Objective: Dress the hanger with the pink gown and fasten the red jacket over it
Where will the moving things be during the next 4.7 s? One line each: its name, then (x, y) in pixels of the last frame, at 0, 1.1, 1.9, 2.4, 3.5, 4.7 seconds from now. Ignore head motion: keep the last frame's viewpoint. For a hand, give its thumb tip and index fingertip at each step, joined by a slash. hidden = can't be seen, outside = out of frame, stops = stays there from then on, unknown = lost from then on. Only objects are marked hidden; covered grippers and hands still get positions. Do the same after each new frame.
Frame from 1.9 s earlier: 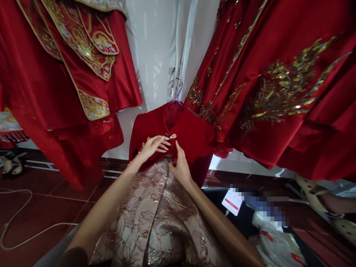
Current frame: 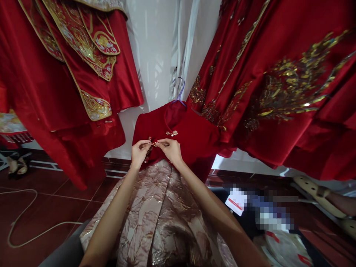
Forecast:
left hand: (151, 145)/(150, 142) (148, 149)/(147, 145) (154, 163)/(151, 158) (145, 156)/(142, 156) (162, 168)/(159, 165) (160, 169)/(155, 163)
right hand: (157, 144)/(157, 143) (161, 147)/(157, 144) (171, 164)/(172, 161) (183, 149)/(183, 148) (164, 164)/(163, 160) (165, 165)/(164, 160)

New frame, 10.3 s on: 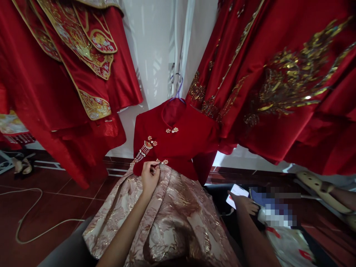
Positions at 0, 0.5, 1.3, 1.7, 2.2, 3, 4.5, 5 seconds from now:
red velvet jacket: (175, 141) (175, 141) (174, 140) (175, 139) (175, 139) (180, 138) (176, 118) (194, 157)
pink brocade gown: (160, 217) (160, 217) (160, 217) (160, 217) (160, 217) (160, 217) (160, 217) (161, 194)
left hand: (158, 167)/(158, 164) (161, 168)/(162, 162) (163, 166)/(162, 166) (152, 146)/(153, 146) (153, 142)/(154, 142) (176, 134)/(175, 130) (136, 114)/(135, 111) (136, 156)/(138, 152)
right hand: (228, 190)/(243, 197) (203, 166)/(200, 168) (166, 164)/(165, 161) (172, 162)/(171, 160) (175, 161)/(174, 160) (187, 166)/(185, 165) (196, 118)/(208, 121) (205, 118)/(205, 121)

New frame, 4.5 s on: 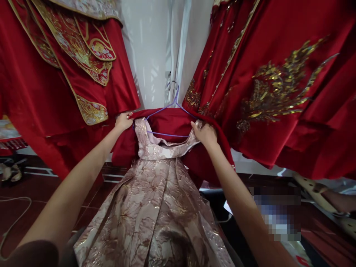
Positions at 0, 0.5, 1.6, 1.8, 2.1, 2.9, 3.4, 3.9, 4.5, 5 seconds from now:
red velvet jacket: (172, 125) (190, 163) stops
left hand: (133, 119)/(132, 117) (133, 162)/(135, 158) (129, 128)/(131, 131) (139, 134)/(142, 136) (167, 136)/(167, 140) (175, 142)/(173, 146) (166, 130)/(168, 133) (131, 129)/(132, 130) (130, 127)/(130, 128) (146, 117)/(145, 119)
right hand: (191, 124)/(203, 127) (200, 124)/(200, 127) (214, 133)/(213, 134) (212, 144)/(211, 145) (210, 145)/(209, 146) (208, 124)/(209, 127) (197, 118)/(198, 119) stops

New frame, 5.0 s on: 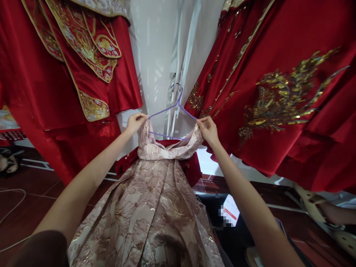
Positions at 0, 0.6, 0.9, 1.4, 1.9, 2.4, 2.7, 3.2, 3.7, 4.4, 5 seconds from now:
red velvet jacket: (190, 168) (131, 160) (130, 139) (156, 132) (159, 131) (166, 130) (168, 132) (171, 137) (172, 147) stops
pink brocade gown: (151, 206) (152, 204) (153, 204) (156, 207) (152, 215) stops
left hand: (148, 117)/(147, 119) (132, 153)/(130, 152) (138, 108)/(136, 111) (166, 118)/(159, 119) (159, 123)/(151, 123) (161, 125)/(155, 125) (162, 127)/(156, 127) (160, 131)/(158, 126) (169, 143)/(169, 137) (174, 142)/(172, 142) (175, 141)/(174, 142)

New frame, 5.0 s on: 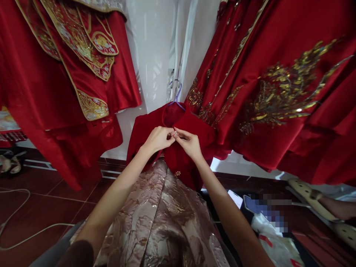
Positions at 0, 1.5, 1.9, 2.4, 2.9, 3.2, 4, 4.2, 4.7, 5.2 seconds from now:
left hand: (175, 139)/(174, 140) (166, 164)/(170, 155) (164, 159)/(164, 154) (149, 152)/(148, 147) (152, 148)/(151, 144) (151, 147)/(151, 144) (149, 167)/(148, 160) (152, 168)/(145, 157) (150, 166)/(143, 161) (151, 167)/(147, 159)
right hand: (175, 137)/(174, 129) (176, 159)/(175, 157) (171, 162)/(171, 154) (172, 161)/(174, 153) (156, 144)/(157, 140) (156, 145)/(157, 140) (170, 162)/(168, 162) (168, 165)/(165, 164) (163, 172)/(164, 168) (170, 165)/(175, 162)

